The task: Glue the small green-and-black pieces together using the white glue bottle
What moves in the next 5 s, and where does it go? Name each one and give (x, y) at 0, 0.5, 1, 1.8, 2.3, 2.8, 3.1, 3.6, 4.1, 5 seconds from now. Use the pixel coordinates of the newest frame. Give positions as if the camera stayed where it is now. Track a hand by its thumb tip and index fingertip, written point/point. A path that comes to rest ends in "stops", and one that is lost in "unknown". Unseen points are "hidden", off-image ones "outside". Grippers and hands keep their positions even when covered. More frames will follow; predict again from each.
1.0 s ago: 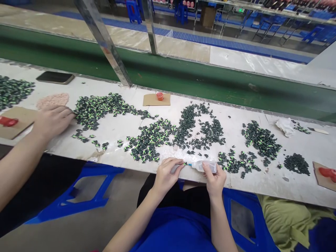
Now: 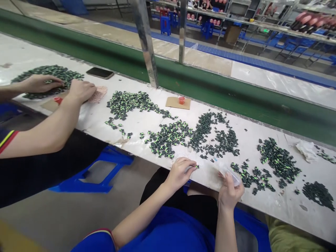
white glue bottle with blue tip: (228, 174) (204, 161) stops
small green-and-black piece: (197, 167) (196, 168) (195, 170) (195, 170) (197, 173) (199, 176) (200, 174) (201, 174) (201, 174) (203, 180)
small black piece: hidden hidden (219, 165) (200, 174) (198, 173) (200, 176) (201, 174) (202, 174) (203, 175) (204, 180)
left hand: (195, 167)/(197, 166) (193, 168)/(197, 169) (193, 169)/(195, 172) (193, 170)/(197, 168) (193, 171)/(199, 174) (197, 174)/(202, 177) (198, 175)/(202, 174) (197, 173)/(202, 174) (197, 171)/(204, 173) (198, 176)/(208, 180)
right hand: (226, 172)/(226, 174) (199, 163)/(206, 157) (223, 163)/(222, 163) (203, 176)/(200, 169) (199, 174)/(196, 175) (202, 179)/(198, 178) (202, 179)/(198, 178) (204, 178)/(200, 177) (204, 176)/(201, 180) (203, 181)/(202, 185)

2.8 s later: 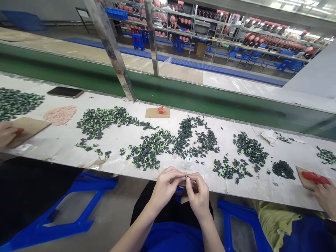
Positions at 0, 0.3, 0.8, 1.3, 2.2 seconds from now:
right hand: (188, 179)/(185, 179) (188, 178)/(184, 179) (190, 177)/(186, 178) (189, 175)/(188, 180) (189, 180)/(189, 185)

